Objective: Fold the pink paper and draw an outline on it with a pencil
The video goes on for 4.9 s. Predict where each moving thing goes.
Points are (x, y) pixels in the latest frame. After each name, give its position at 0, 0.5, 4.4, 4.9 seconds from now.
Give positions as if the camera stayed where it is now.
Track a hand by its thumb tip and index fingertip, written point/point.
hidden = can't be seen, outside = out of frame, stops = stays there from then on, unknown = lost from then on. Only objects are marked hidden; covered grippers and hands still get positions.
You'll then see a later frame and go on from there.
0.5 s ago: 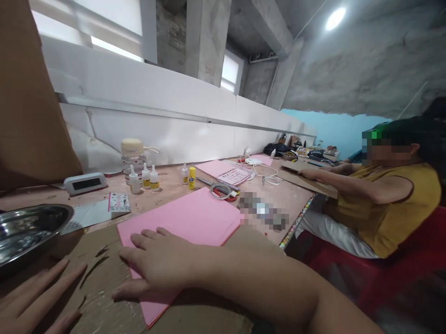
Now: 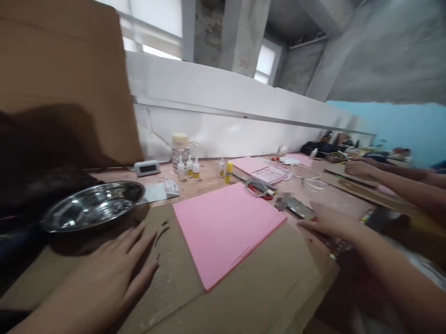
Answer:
coiled gray cable: (256, 188) (256, 188) (251, 208) (251, 210)

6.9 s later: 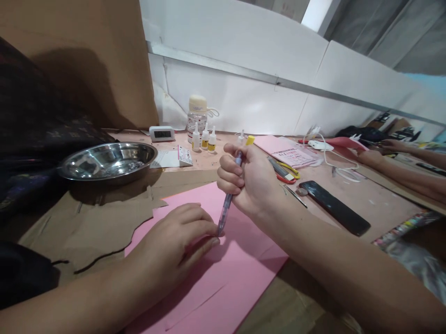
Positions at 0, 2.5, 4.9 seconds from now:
purple pen: (229, 195) (231, 197) (232, 167)
right hand: (229, 149)/(233, 150) (231, 147)/(247, 161) (222, 153)/(215, 157)

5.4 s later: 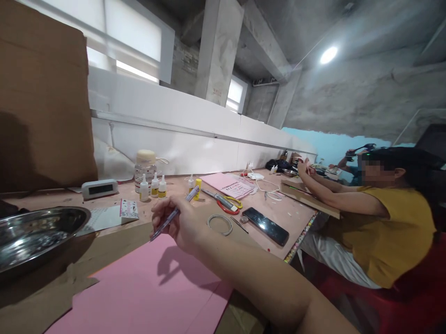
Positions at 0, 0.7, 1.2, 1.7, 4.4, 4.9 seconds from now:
pink paper sheet: (136, 292) (136, 292) (132, 271) (129, 255) (165, 304) (164, 291)
purple pen: (174, 214) (178, 202) (176, 203) (199, 195) (195, 226) (204, 214)
cut-out cardboard template: (38, 299) (38, 299) (38, 299) (38, 299) outside outside
right hand: (164, 195)/(153, 209) (170, 174)/(154, 208) (168, 177)/(153, 209) (173, 186)/(163, 187) (186, 236)/(189, 234) unknown

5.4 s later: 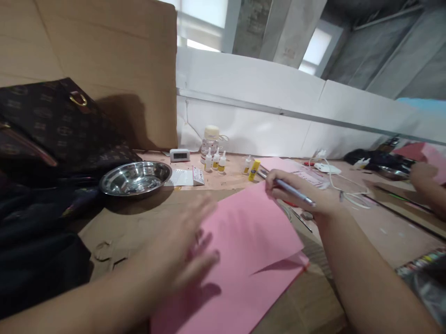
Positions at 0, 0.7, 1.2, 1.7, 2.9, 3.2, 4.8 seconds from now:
pink paper sheet: (233, 241) (202, 194) (220, 197) (211, 237) (221, 234) (225, 253) (220, 224)
purple pen: (287, 188) (254, 200) hidden hidden hidden (229, 195) (229, 195)
left hand: (220, 253)/(215, 207) (184, 185)/(185, 185) (186, 191)/(189, 190) (196, 210)/(213, 213) (199, 208)/(200, 191) (186, 238)/(210, 207) unknown
right hand: (264, 195)/(268, 194) (250, 202)/(252, 201) (244, 177)/(234, 188) (213, 199)/(214, 200) (225, 190)/(207, 207) (217, 203)/(206, 202) (229, 194)/(221, 200)

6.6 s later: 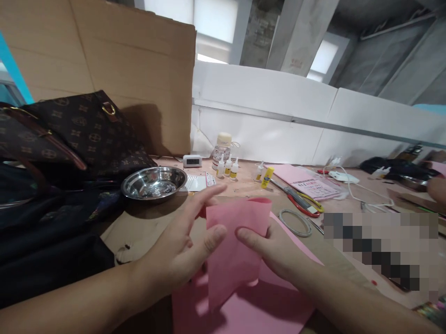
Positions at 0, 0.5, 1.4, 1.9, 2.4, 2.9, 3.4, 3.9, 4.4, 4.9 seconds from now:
pink paper sheet: (234, 246) (239, 245) (234, 239) (234, 251) (234, 249) (234, 248) (232, 231) (233, 231) (230, 234) (230, 236)
right hand: (232, 228)/(222, 224) (229, 233)/(223, 234) (223, 244)/(217, 231) (221, 260)/(216, 246) (225, 260)/(213, 240) (224, 257)/(217, 244) (219, 236)/(209, 219) (219, 247)/(208, 221) (242, 213)/(226, 226) (234, 222)/(223, 222)

